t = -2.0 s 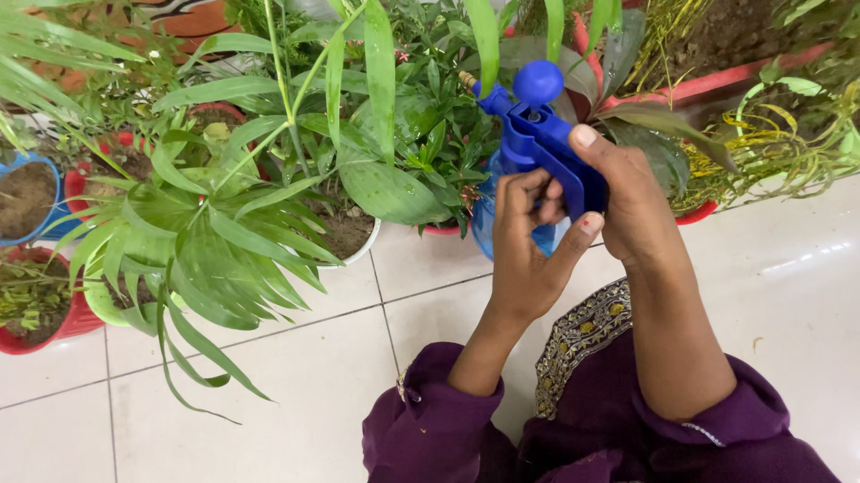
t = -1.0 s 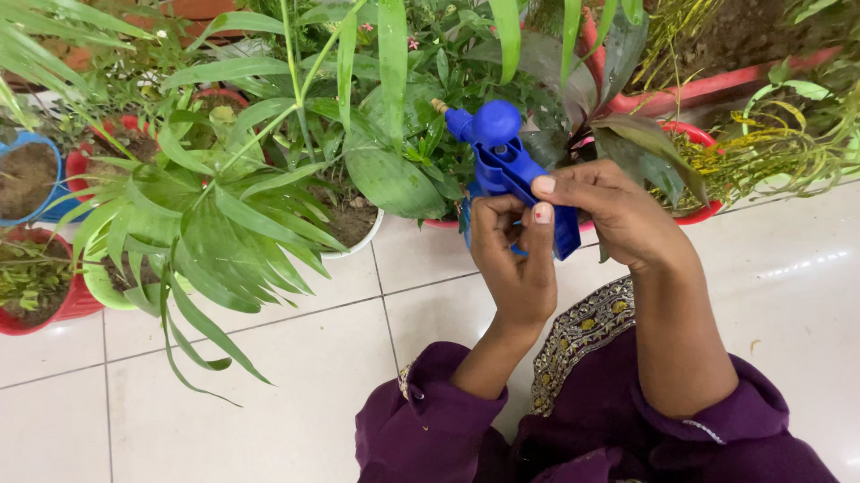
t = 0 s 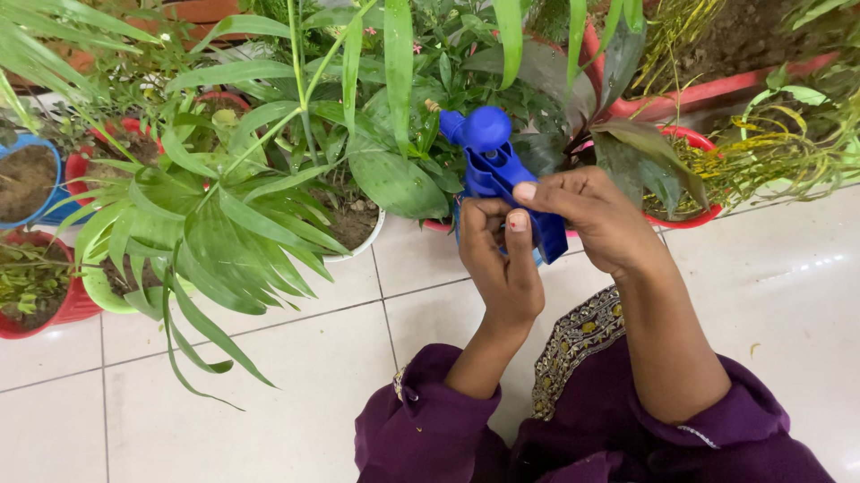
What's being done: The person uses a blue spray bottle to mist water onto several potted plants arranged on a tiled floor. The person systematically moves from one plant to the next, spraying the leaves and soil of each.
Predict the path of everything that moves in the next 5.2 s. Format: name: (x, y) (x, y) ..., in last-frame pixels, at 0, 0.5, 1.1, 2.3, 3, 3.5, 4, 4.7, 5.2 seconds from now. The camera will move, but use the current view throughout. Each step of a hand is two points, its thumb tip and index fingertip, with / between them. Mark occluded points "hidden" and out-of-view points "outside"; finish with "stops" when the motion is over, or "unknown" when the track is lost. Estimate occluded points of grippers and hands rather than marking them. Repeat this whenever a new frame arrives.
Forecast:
blue pump spray bottle: (497, 188) (503, 183) (531, 169) (554, 180) (544, 176) (547, 200) (568, 220) (427, 334) (325, 335)
left hand: (517, 212)/(515, 217) (546, 207)/(521, 211) (591, 215)/(549, 187) (628, 257)/(575, 187) (609, 234)/(573, 188) (530, 159)/(483, 118) (593, 41)/(554, 30) (407, 150)/(402, 118) (270, 255)/(279, 221)
right hand: (528, 187)/(525, 213) (534, 185)/(529, 211) (569, 157)/(553, 197) (598, 141)/(580, 193) (600, 139)/(574, 185) (576, 150)/(562, 191) (580, 147)/(544, 196) (441, 247)/(425, 284) (351, 294)/(351, 320)

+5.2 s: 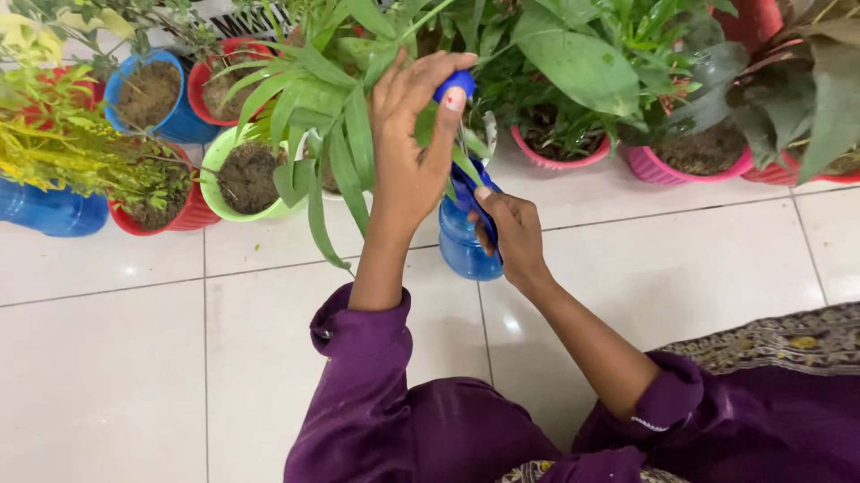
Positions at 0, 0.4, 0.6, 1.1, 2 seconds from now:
blue pump spray bottle: (469, 215) (476, 197) (482, 199) (469, 205) (477, 218)
left hand: (461, 90)/(468, 60) (467, 149)/(476, 114) (475, 156)/(476, 120) (450, 141)/(445, 95) (433, 181)/(460, 162)
right hand: (484, 188)/(475, 222) (479, 206)/(469, 227) (486, 209)/(476, 229) (482, 204)/(472, 230) (500, 202)/(482, 230)

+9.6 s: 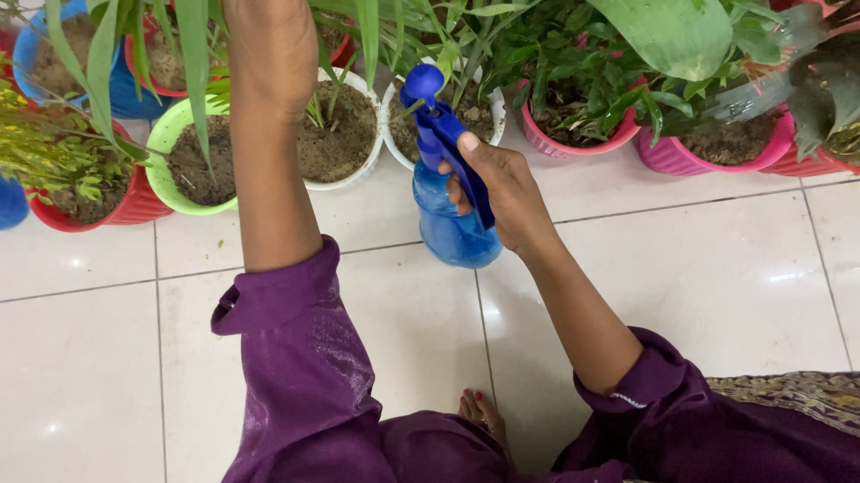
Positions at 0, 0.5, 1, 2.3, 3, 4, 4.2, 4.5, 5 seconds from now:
blue pump spray bottle: (449, 185) (476, 174) (485, 175) (460, 187) (481, 207) (496, 175) (501, 174) (498, 173) (491, 185)
right hand: (470, 136)/(446, 172) (510, 118)/(477, 149) (513, 130)/(492, 162) (471, 157)/(458, 184) (487, 161)/(479, 196) (528, 129)/(504, 155) (533, 129)/(509, 155) (538, 122)/(507, 153) (535, 133)/(511, 164)

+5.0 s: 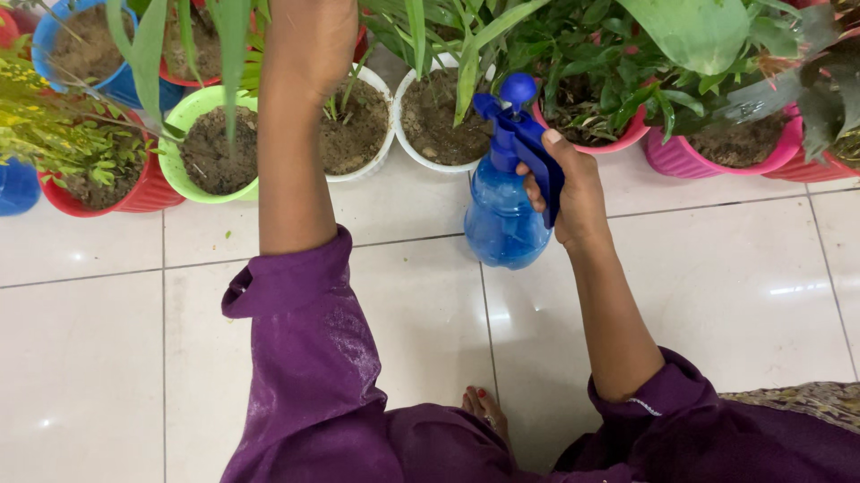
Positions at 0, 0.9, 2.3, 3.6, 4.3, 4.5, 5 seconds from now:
blue pump spray bottle: (509, 182) (513, 162) (503, 169) (520, 162) (544, 153) (554, 151) (535, 159)
left hand: outside outside outside outside (528, 10)/outside (531, 51)/(534, 33) (552, 204)/(544, 205)
right hand: (556, 130)/(530, 161) (554, 118)/(524, 147) (538, 123)/(507, 149) (550, 118)/(522, 142) (560, 97)/(541, 136) (559, 124)/(545, 151) (553, 119)/(533, 153)

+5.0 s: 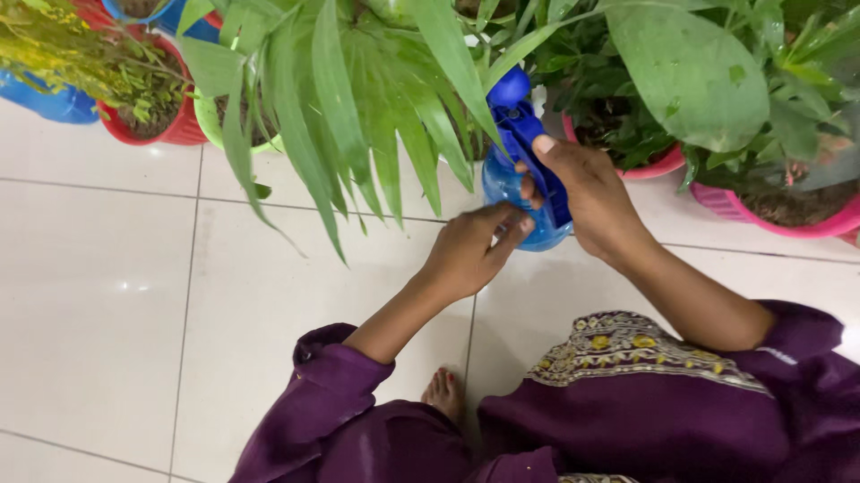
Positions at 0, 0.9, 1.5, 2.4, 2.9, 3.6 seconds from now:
blue pump spray bottle: (524, 177) (450, 223) (370, 192) (350, 162) (336, 152) (264, 155)
left hand: (531, 226)/(527, 224) (440, 205)/(439, 184) (376, 192)/(381, 179) (362, 182)/(353, 173) (345, 183)/(343, 171) (277, 181)/(280, 172)
right hand: (546, 142)/(524, 171) (453, 190)/(437, 190) (384, 185)/(377, 182) (351, 167)/(367, 185) (341, 171)/(346, 174) (263, 173)/(272, 179)

